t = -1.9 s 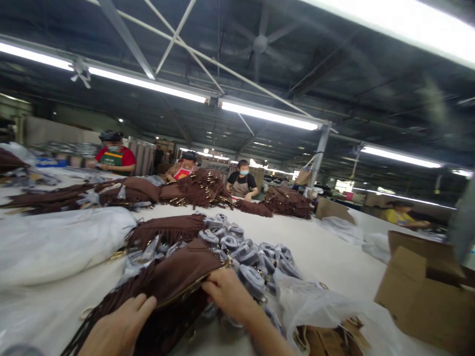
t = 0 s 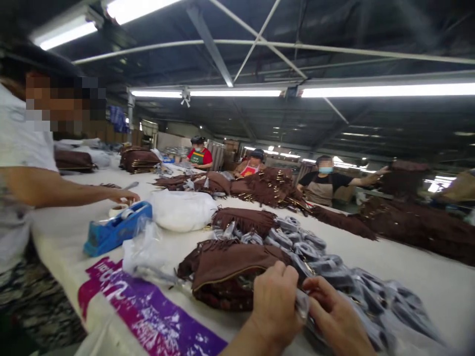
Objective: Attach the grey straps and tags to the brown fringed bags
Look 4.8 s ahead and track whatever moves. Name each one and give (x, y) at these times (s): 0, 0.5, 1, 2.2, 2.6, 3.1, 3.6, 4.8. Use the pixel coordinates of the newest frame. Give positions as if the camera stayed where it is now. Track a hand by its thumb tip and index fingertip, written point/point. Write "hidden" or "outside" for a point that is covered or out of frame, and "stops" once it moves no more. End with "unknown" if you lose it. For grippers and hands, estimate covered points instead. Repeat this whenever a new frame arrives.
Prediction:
brown fringed bag with gold zipper: (230, 272) (222, 267) (241, 245) (273, 236) (281, 242) (282, 246) (282, 249) (277, 248)
left hand: (294, 301)/(295, 289) (283, 262)/(289, 265) (273, 203)/(276, 203) (290, 255)/(294, 254) (301, 271)/(302, 273) unknown
right hand: (302, 298)/(300, 295) (303, 273)/(304, 271) (287, 200)/(285, 197) (306, 268)/(309, 268) (318, 283)/(321, 287) unknown

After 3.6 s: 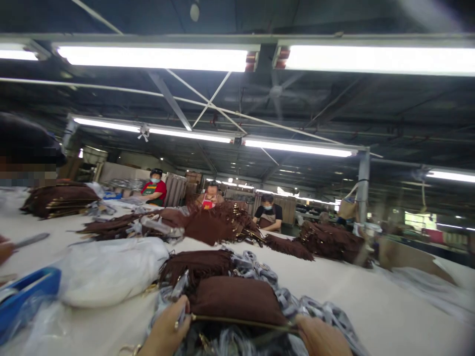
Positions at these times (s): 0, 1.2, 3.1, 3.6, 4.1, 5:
kraft paper tag with string: hidden hidden hidden outside outside (264, 332)
left hand: (185, 319)/(189, 317) (183, 344)/(195, 333) unknown
right hand: (312, 329)/(299, 331) (251, 321)/(237, 300) outside outside (322, 328)/(331, 339) (256, 304)/(265, 313)

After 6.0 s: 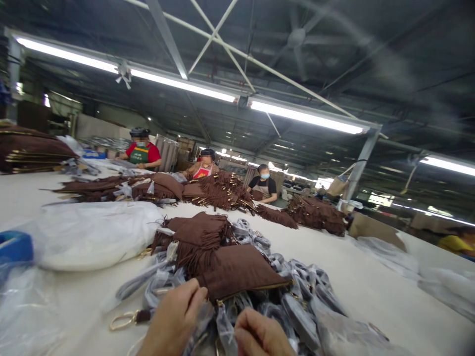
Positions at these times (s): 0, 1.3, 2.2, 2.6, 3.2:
brown fringed bag with gold zipper: (237, 271) (239, 268) (240, 269) (241, 266) (246, 267)
left hand: (208, 293)/(201, 314) (190, 309)/(197, 310) (187, 300)/(198, 298) (185, 295)/(197, 291) (179, 283)/(185, 281)

